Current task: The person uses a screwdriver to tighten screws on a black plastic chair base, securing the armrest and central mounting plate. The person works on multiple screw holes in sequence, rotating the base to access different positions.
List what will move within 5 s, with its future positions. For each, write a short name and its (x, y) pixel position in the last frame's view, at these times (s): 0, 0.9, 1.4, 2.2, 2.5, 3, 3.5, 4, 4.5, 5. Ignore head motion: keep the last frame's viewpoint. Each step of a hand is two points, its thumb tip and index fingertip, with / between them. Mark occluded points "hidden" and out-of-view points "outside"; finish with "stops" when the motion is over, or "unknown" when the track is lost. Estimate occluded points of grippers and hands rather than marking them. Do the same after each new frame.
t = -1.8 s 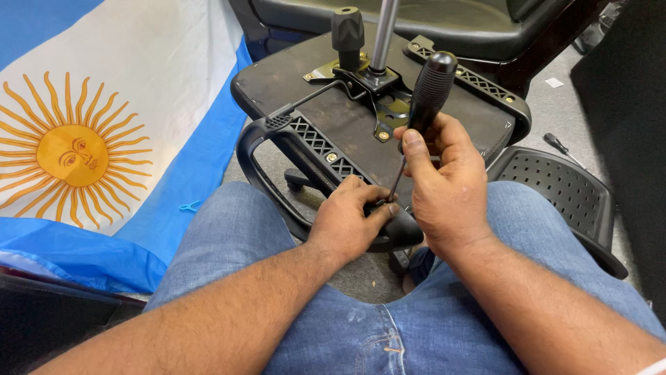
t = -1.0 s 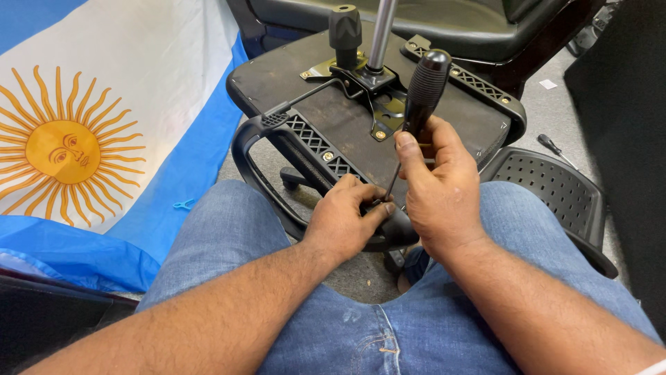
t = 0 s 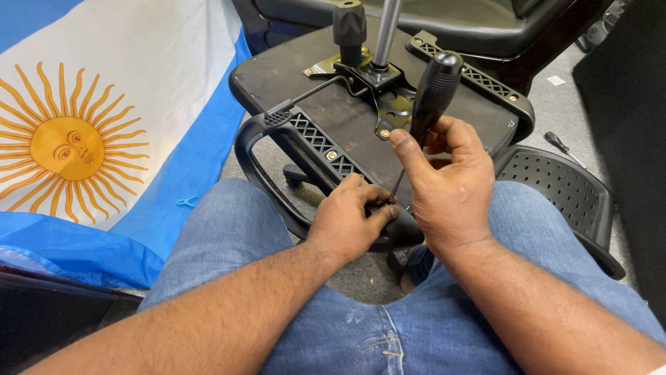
black-handled screwdriver: (429, 108) (431, 104) (445, 98) (463, 122) (456, 128) (444, 136) (455, 125) (436, 119) (458, 121) (464, 108)
black office chair seat with armrests: (369, 121) (369, 121) (369, 121) (369, 121) (369, 121) (369, 121) (369, 121) (367, 118) (354, 116) (364, 109)
brass screw: (389, 202) (381, 205) (382, 201) (369, 164) stops
left hand: (396, 213)/(387, 204) (404, 213)/(380, 202) (404, 209)/(383, 198) (364, 158)/(363, 150) (354, 165)/(349, 159) (369, 164)/(364, 153) (338, 157)/(334, 144) (332, 159)/(338, 177) (374, 158)/(373, 183) (372, 158)/(378, 182)
right hand: (394, 137)/(414, 129) (415, 134)/(424, 99) (428, 124)/(438, 96) (431, 130)/(465, 115) (425, 135)/(457, 119) (416, 141)/(446, 119) (427, 128)/(458, 109) (406, 131)/(434, 106) (429, 135)/(462, 99) (438, 123)/(475, 80)

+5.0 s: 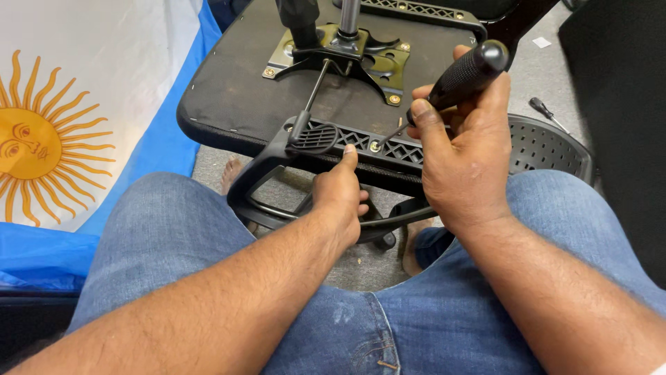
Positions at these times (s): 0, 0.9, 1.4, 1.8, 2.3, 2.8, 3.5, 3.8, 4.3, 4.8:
black-handled screwdriver: (450, 89) (427, 97) (371, 66) (320, 61) (329, 69) (331, 72) (329, 80) (340, 71) (342, 79) (337, 81)
black office chair seat with armrests: (338, 94) (340, 101) (339, 100) (345, 107) (344, 107) (337, 105) (342, 111) (343, 107) (340, 109) (338, 103)
brass screw: (375, 146) (375, 146) (375, 146) (375, 146) (322, 154) (320, 158) (322, 161) (322, 161) (320, 163) (317, 161)
left hand: (352, 146)/(360, 171) (357, 157)/(334, 168) (335, 149)/(303, 165) (317, 150)/(289, 161) (331, 152)/(325, 147) (329, 160)/(323, 153) (334, 165)/(323, 162) (335, 161)/(325, 156) (334, 165)/(326, 158) (332, 164)/(321, 153)
right hand: (420, 106)/(461, 55) (399, 116)/(425, 80) (357, 91)/(371, 53) (312, 91)/(311, 66) (318, 104)/(327, 75) outside/(322, 17) outside/(316, 27) outside/(335, 4) (346, 22)/(343, 2) (353, 36)/(342, 7)

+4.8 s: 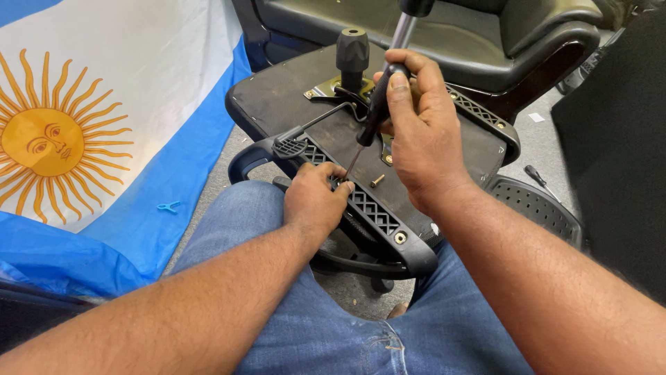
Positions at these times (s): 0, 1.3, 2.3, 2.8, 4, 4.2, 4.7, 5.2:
black-handled screwdriver: (375, 115) (378, 118) (380, 119) (362, 114) (368, 113) (369, 118) (381, 118) (388, 121)
brass screw: (342, 181) (349, 179) (349, 179) (350, 180) (350, 178) (351, 178) (358, 183) (362, 187)
left hand: (352, 186)/(343, 175) (357, 183)/(344, 179) (357, 186)/(344, 183) (357, 186)/(344, 182) (355, 186)/(346, 179) (356, 183)/(346, 179) (365, 190)/(354, 184) (368, 193)/(356, 187)
right hand: (395, 81)/(387, 58) (372, 109)/(383, 64) (382, 108)/(393, 57) (361, 100)/(354, 58) (380, 81)/(373, 59) (366, 78)/(372, 63) (390, 72)/(385, 62) (402, 85)/(391, 70)

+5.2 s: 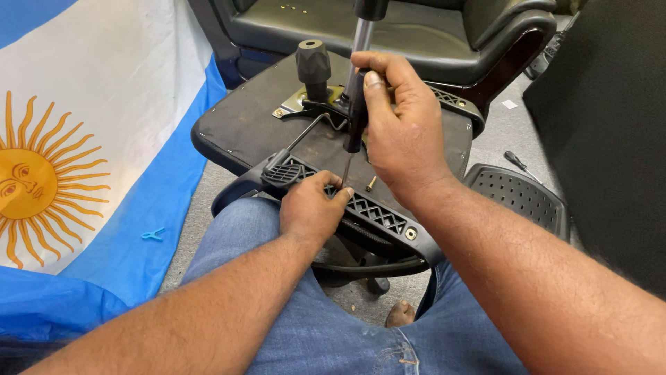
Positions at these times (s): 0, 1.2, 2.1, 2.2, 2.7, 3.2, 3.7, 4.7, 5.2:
black-handled screwdriver: (356, 120) (358, 115) (350, 120) (348, 113) (360, 106) (355, 111) (344, 113) (360, 111) (359, 111)
right hand: (365, 82)/(353, 67) (365, 76)/(360, 68) (340, 70)/(345, 58) (349, 63)/(339, 54) (373, 64)/(370, 47) (357, 74)/(359, 52) (340, 83)/(348, 70) (370, 76)/(355, 88) (396, 63)/(351, 83)

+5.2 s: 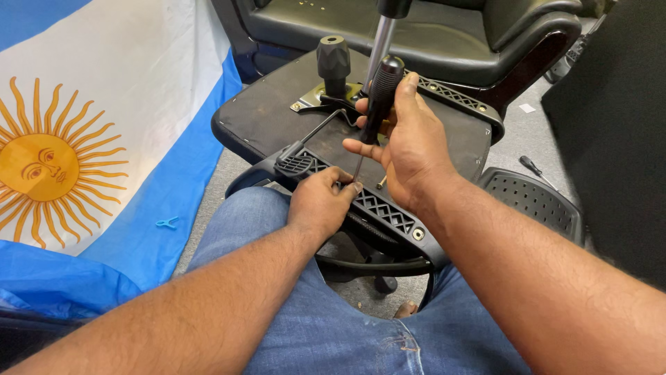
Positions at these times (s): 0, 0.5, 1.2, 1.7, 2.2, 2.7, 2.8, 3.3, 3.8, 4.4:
black-handled screwdriver: (375, 115) (363, 117) (362, 110) (353, 116) (368, 115) (372, 112) (368, 114) (373, 119) (374, 116) (370, 120)
right hand: (413, 70)/(367, 87) (381, 77)/(359, 95) (368, 85)/(381, 55) (347, 74)/(371, 64) (369, 64)/(373, 62) (385, 64)/(379, 40) (365, 70)/(376, 54) (379, 73)/(388, 63) (388, 69)/(394, 46) (380, 78)/(384, 63)

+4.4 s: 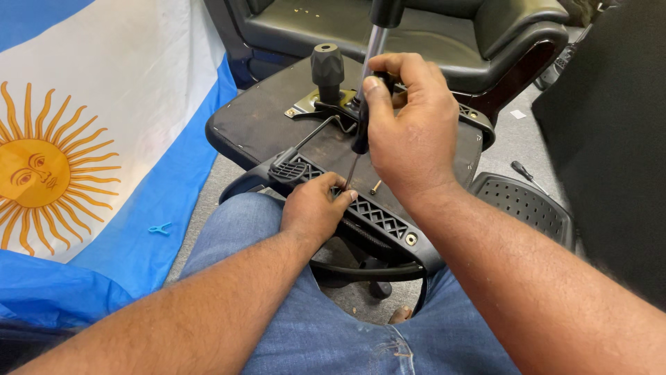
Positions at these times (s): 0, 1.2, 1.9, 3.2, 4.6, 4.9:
black-handled screwdriver: (362, 125) (362, 126) (359, 123) (366, 121) (374, 115) (365, 120)
right hand: (372, 84)/(376, 70) (365, 80)/(375, 69) (362, 87)/(366, 63) (373, 79)/(373, 57) (398, 71)/(390, 56) (367, 79)/(375, 58)

